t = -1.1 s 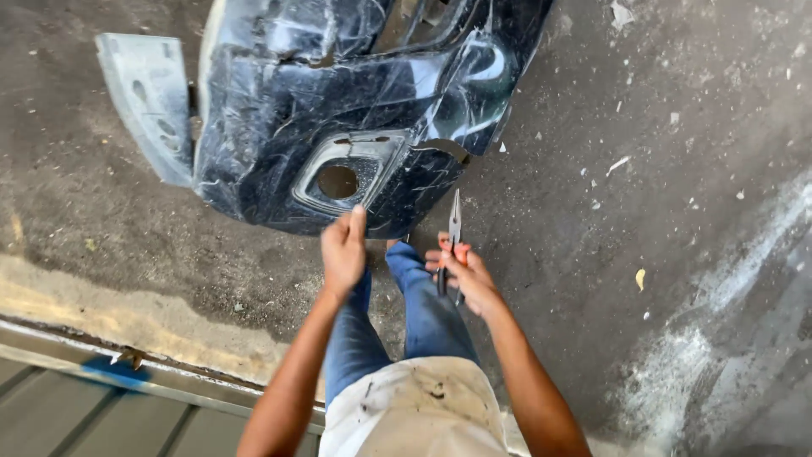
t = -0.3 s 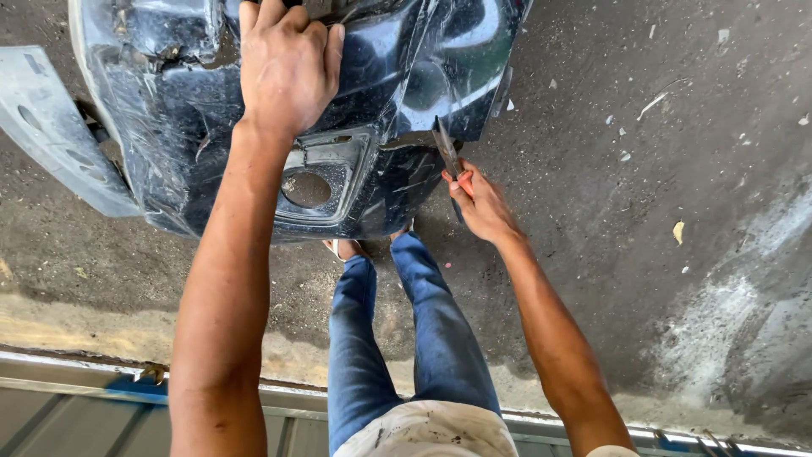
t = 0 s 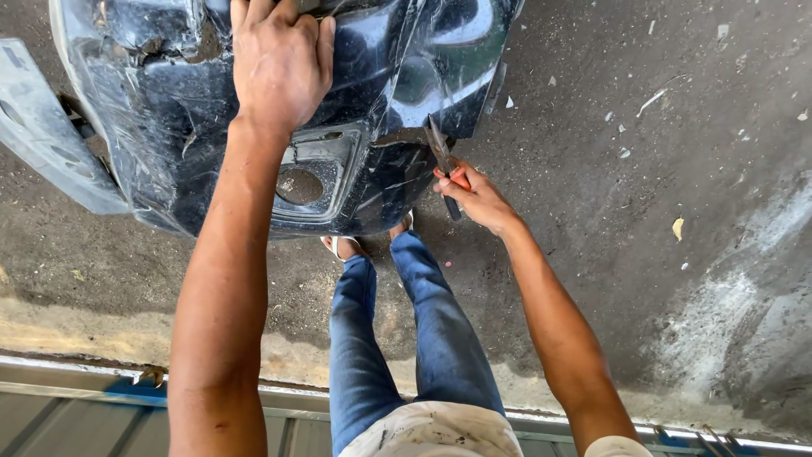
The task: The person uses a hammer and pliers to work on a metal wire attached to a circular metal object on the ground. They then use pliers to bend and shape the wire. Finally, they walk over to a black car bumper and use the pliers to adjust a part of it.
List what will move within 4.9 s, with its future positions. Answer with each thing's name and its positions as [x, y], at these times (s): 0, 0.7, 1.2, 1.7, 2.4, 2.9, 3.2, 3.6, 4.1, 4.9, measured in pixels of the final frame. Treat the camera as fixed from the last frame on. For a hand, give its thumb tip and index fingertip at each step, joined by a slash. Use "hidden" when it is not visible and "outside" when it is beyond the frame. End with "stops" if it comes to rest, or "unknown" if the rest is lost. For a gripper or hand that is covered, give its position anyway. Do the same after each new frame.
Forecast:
long-nose pliers with orange and black handles: [444, 168] [466, 183] [496, 272] [549, 283] [695, 213] outside outside outside outside outside
thin metal wire: hidden hidden hidden hidden hidden [363, 214] [400, 216] [437, 219] [393, 326] outside
left hand: [319, 27]/[307, 41] [339, 30]/[320, 53] [333, 16]/[317, 42] [349, 18]/[332, 53] [492, 78]/[487, 133] [440, 110]/[432, 152] [403, 105]/[385, 138] [422, 97]/[431, 128] [405, 199]/[416, 227] [504, 307]/[516, 320]
right hand: [442, 182]/[439, 174] [459, 202]/[455, 190] [485, 276]/[490, 281] [537, 290]/[543, 297] [684, 181]/[680, 189] outside outside outside outside outside

